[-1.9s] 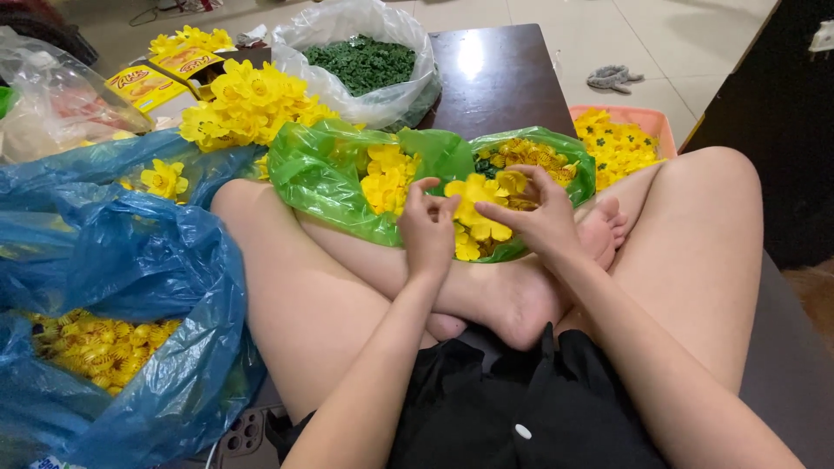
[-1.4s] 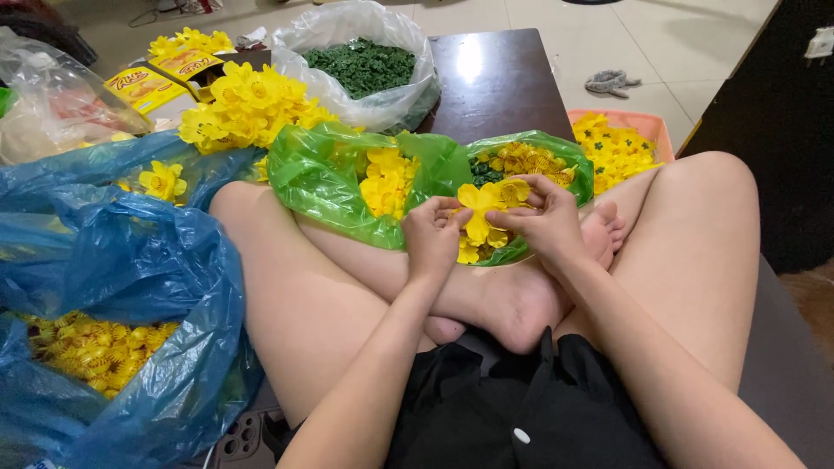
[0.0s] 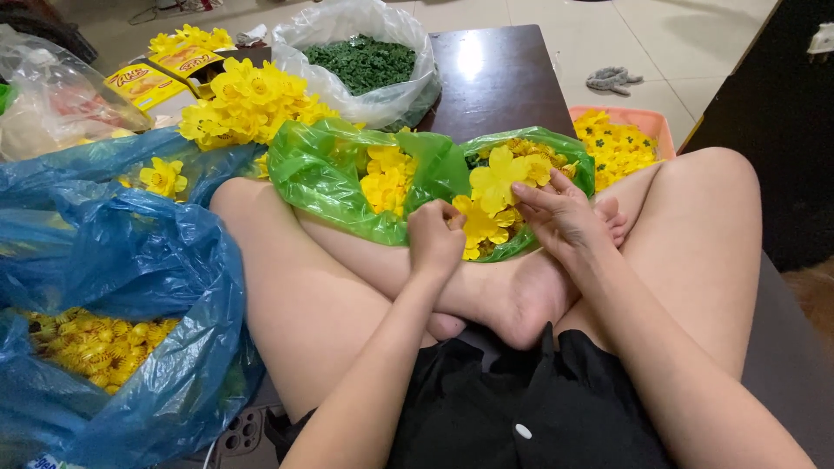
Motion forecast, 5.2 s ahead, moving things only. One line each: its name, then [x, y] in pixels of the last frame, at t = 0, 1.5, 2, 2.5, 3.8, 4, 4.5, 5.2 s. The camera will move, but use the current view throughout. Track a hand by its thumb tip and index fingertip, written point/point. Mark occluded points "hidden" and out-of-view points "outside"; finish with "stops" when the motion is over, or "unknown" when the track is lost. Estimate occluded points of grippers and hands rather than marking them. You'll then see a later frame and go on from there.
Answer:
yellow artificial flower: [503, 179] [477, 200] [479, 205] [478, 206] [524, 180] [532, 180] [531, 182] [499, 200]
left hand: [464, 219]/[459, 217] [462, 204]/[464, 207] [465, 209]/[471, 202] [467, 213]/[474, 197] [450, 209]/[439, 196] [489, 250]/[473, 217] [454, 224]/[447, 223] [483, 217]/[451, 200]
right hand: [513, 188]/[551, 170] [471, 233]/[473, 217] [469, 226]/[477, 217] [470, 218]/[482, 216] [511, 185]/[519, 183] [517, 183]/[522, 185] [515, 181]/[521, 183] [478, 243]/[485, 192]

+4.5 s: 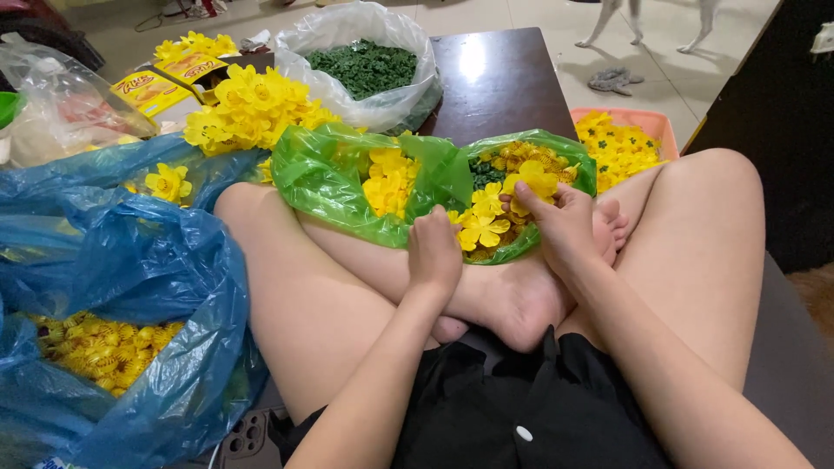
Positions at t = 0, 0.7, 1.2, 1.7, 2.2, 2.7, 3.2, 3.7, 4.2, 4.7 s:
yellow artificial flower: [530, 184] [499, 202] [517, 192] [545, 179] [511, 194] [478, 206] [476, 211] [478, 212] [471, 202] [485, 207]
yellow fabric petal layer: [482, 228] [482, 228] [482, 228] [482, 228] [468, 212] hidden hidden hidden hidden hidden
left hand: [454, 225]/[447, 224] [483, 219]/[451, 201] [486, 225]/[458, 204] [475, 229]/[459, 189] [459, 209]/[453, 209] [461, 207]/[457, 210] [463, 211]/[461, 212] [468, 210]/[469, 216] [468, 208]/[465, 205] [481, 214]/[468, 207]
right hand: [515, 183]/[520, 185] [478, 244]/[484, 194] [494, 218]/[509, 188] [519, 197]/[538, 178] [509, 191]/[504, 191] [475, 241]/[476, 222] [474, 230]/[478, 217] [475, 225]/[491, 214] [497, 210]/[490, 198] [489, 216]/[488, 204]

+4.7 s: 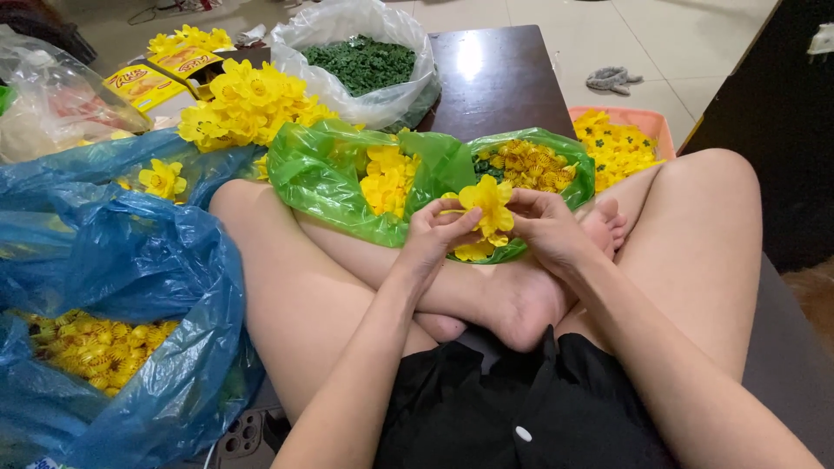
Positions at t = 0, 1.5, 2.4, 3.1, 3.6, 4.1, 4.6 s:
yellow artificial flower: [486, 205] [447, 199] [461, 205] [467, 207] [475, 207] [478, 208] [482, 212]
small green plastic calyx: hidden hidden [492, 154] [478, 192] [473, 196] hidden hidden
left hand: [482, 212]/[468, 205] [440, 203]/[442, 197] [454, 211]/[450, 200] [465, 214]/[464, 205] [464, 216]/[466, 212] [463, 225]/[465, 231] [474, 228]/[470, 228]
right hand: [490, 214]/[489, 202] [472, 184]/[470, 185] [499, 163]/[498, 152] [489, 207]/[484, 188] [485, 213]/[474, 197] [491, 224]/[479, 210] [503, 223]/[487, 214]

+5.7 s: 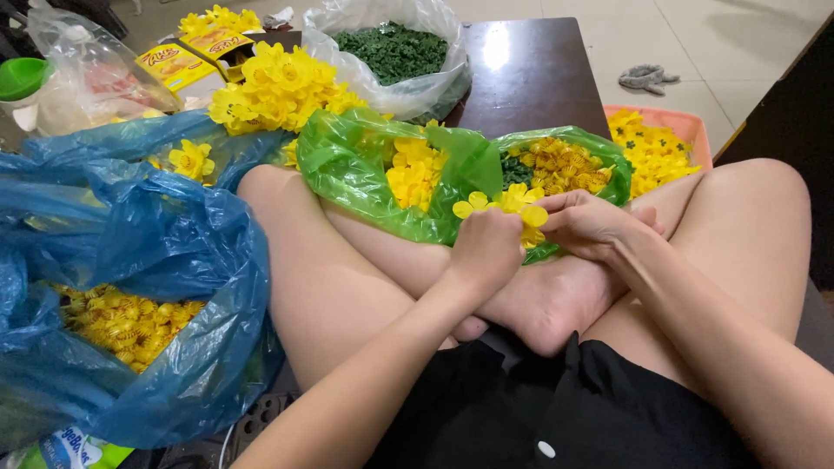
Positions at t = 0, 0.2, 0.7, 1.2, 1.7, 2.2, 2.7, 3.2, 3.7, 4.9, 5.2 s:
yellow artificial flower: [524, 211] [518, 217] [533, 195] [536, 212] [539, 206] [517, 191] [529, 210] [533, 207] [522, 206] [227, 110] [227, 110]
left hand: [511, 233]/[505, 244] [505, 241]/[514, 257] [525, 198]/[528, 223] [514, 218]/[515, 220] [519, 216]/[517, 229] [505, 193]/[519, 217] [494, 184]/[500, 192] [506, 195]/[504, 203] [493, 199]/[497, 206] [434, 222]/[438, 221] [449, 214]/[451, 206]
right hand: [539, 230]/[523, 212] [533, 232]/[520, 215] [549, 205]/[542, 191] [548, 218]/[540, 210] [552, 225]/[539, 207] [537, 198]/[530, 186] [525, 226]/[532, 211] [532, 208]/[532, 197] [544, 194]/[537, 196] [529, 219]/[525, 207] [533, 221]/[529, 208]

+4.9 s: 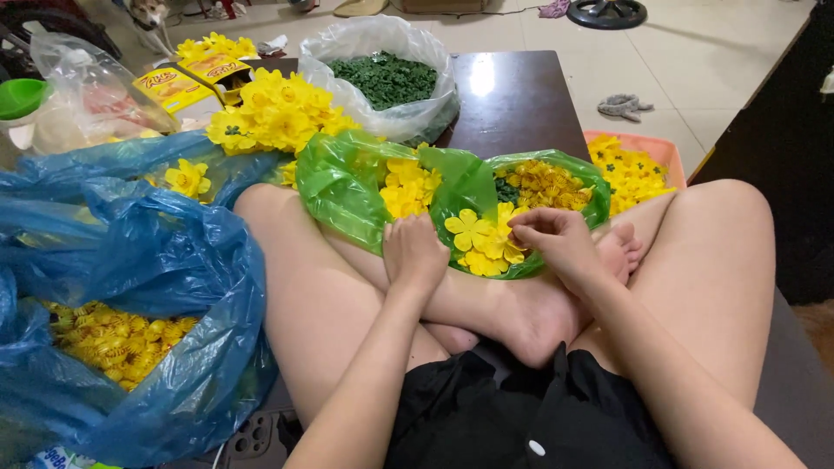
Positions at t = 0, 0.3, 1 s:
green plastic bag of flower parts: [541, 199] [541, 199] [520, 211]
left hand: [426, 236]/[430, 235] [441, 229]/[443, 220] [463, 232]/[469, 204]
right hand: [514, 233]/[511, 222] [518, 235]/[514, 223] [561, 187]/[566, 190]

